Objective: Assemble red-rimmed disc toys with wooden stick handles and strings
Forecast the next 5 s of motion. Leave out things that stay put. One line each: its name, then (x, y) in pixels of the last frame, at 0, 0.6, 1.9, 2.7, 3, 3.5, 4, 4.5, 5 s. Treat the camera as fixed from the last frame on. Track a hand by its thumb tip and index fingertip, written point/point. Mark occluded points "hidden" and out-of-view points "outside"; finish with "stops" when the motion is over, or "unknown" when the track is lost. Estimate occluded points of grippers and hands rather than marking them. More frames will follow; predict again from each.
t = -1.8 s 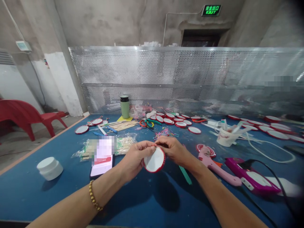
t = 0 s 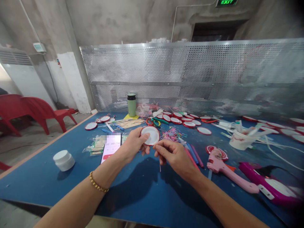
red-rimmed white disc with stick handle: (150, 136) (150, 134) (154, 138) (158, 166) (160, 171) stops
thin pink string: (160, 163) (157, 164) (158, 152) hidden hidden hidden hidden hidden hidden
left hand: (154, 134)/(151, 137) (150, 139)/(148, 139) (150, 140)/(149, 143) (155, 160)/(157, 158) (175, 158)/(169, 158) unknown
right hand: (154, 146)/(154, 151) (153, 147)/(152, 151) (155, 150)/(153, 145) (181, 130)/(177, 129) (174, 132)/(170, 132) (166, 162)/(166, 168) (165, 166)/(164, 175) (165, 164)/(164, 169) (166, 150)/(167, 153)

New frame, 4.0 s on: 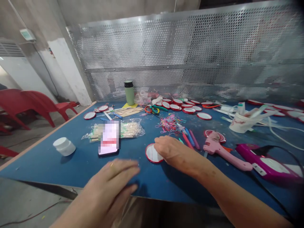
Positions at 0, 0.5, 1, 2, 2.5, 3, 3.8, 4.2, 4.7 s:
red-rimmed white disc with stick handle: (155, 153) (155, 153) (155, 153) (155, 153) (155, 153) (155, 153) (159, 135) (157, 136) (155, 137)
right hand: (161, 149)/(160, 157) (162, 148)/(161, 152) (160, 133)/(162, 135) (184, 113)/(178, 112) (160, 133)/(162, 139) (161, 144)/(161, 147) (166, 127)/(163, 129) (164, 128)/(161, 130) (186, 104)/(185, 112)

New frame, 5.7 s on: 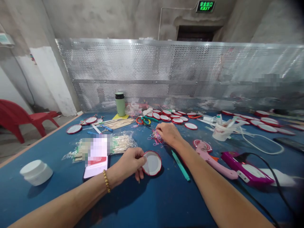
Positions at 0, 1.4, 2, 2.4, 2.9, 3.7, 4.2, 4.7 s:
red-rimmed white disc with stick handle: (152, 163) (151, 164) (149, 151) (153, 159) stops
thin pink string: hidden hidden (151, 133) (150, 145) (150, 149) (153, 149) (152, 144) (150, 147)
left hand: (149, 160)/(146, 161) (146, 160)/(146, 162) (147, 150)/(144, 151) (151, 154)/(151, 147) (152, 153)/(152, 148) (152, 153)/(151, 150) (151, 153)/(150, 147) (152, 153)/(150, 152)
right hand: (157, 130)/(156, 131) (153, 137)/(152, 137) (152, 135)/(154, 136) (151, 145)/(153, 148) (151, 146)/(154, 149) (158, 146)/(158, 148) (154, 141)/(155, 143) (150, 146)/(150, 148)

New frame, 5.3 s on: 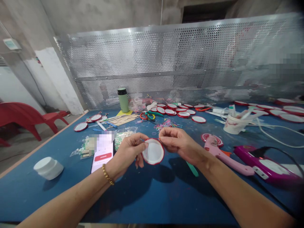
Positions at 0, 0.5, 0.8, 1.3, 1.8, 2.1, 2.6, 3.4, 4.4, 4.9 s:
red-rimmed white disc with stick handle: (153, 151) (145, 143) (143, 139) (140, 135) (142, 137) (143, 139) (148, 145) stops
thin pink string: (153, 140) (141, 141) (140, 139) (137, 135) (139, 137) (141, 139) (145, 143) stops
left hand: (153, 144)/(150, 143) (143, 137)/(143, 135) (142, 134)/(140, 132) (139, 132)/(136, 130) (141, 133)/(139, 132) (143, 135)/(139, 133) (146, 139)/(145, 130) (147, 141)/(147, 131) (149, 140)/(150, 138) (147, 141)/(149, 141)
right hand: (159, 138)/(162, 141) (147, 146)/(143, 147) (148, 143)/(145, 144) (142, 146)/(144, 146) (146, 151)/(145, 142) (150, 153)/(143, 141) (154, 151)/(145, 132) (154, 145)/(149, 128) (152, 144)/(150, 135) (155, 137)/(152, 138)

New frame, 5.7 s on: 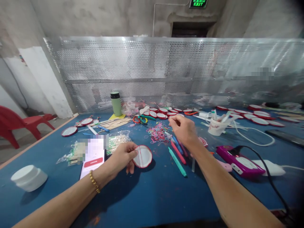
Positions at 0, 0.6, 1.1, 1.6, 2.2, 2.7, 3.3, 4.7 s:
red-rimmed white disc with stick handle: (143, 156) (143, 153) (145, 156) (145, 157) (145, 158) (145, 156) (142, 158) (142, 165)
thin pink string: (140, 156) (141, 152) (142, 155) (142, 156) (142, 157) (142, 156) (139, 158) (139, 163)
left hand: (144, 152)/(139, 154) (140, 149)/(141, 151) (145, 152)/(141, 154) (143, 153)/(142, 153) (143, 153)/(142, 155) (145, 152)/(143, 153) (138, 151)/(143, 142) (144, 153)/(145, 150)
right hand: (169, 121)/(167, 124) (165, 124)/(163, 127) (170, 136)/(168, 138) (170, 135)/(168, 136) (171, 135)/(169, 136) (165, 134)/(165, 137) (145, 144)/(147, 147) (152, 141)/(157, 144)

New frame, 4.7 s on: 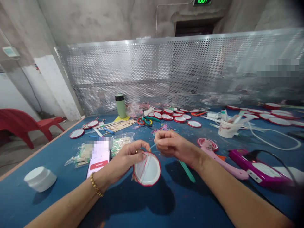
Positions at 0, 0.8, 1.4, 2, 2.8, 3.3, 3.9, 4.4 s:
red-rimmed white disc with stick handle: (147, 169) (144, 150) (144, 152) (143, 152) (140, 146) (133, 140) (135, 141) (141, 146)
thin pink string: (144, 168) (141, 149) hidden hidden hidden hidden hidden hidden
thin light blue string: (152, 148) (146, 140) (144, 149) (142, 150) (139, 145) (132, 139) (135, 141) (140, 145)
left hand: (149, 157)/(150, 154) (144, 142)/(143, 144) (141, 144)/(141, 145) (141, 143)/(138, 144) (136, 139)/(133, 138) (130, 134)/(128, 133) (133, 135)/(129, 134) (136, 138)/(135, 138)
right hand: (157, 145)/(162, 148) (156, 143)/(151, 140) (143, 158)/(137, 144) (141, 159)/(138, 141) (139, 146)/(141, 152) (140, 144)/(144, 147) (142, 146)/(142, 145) (145, 142)/(146, 145)

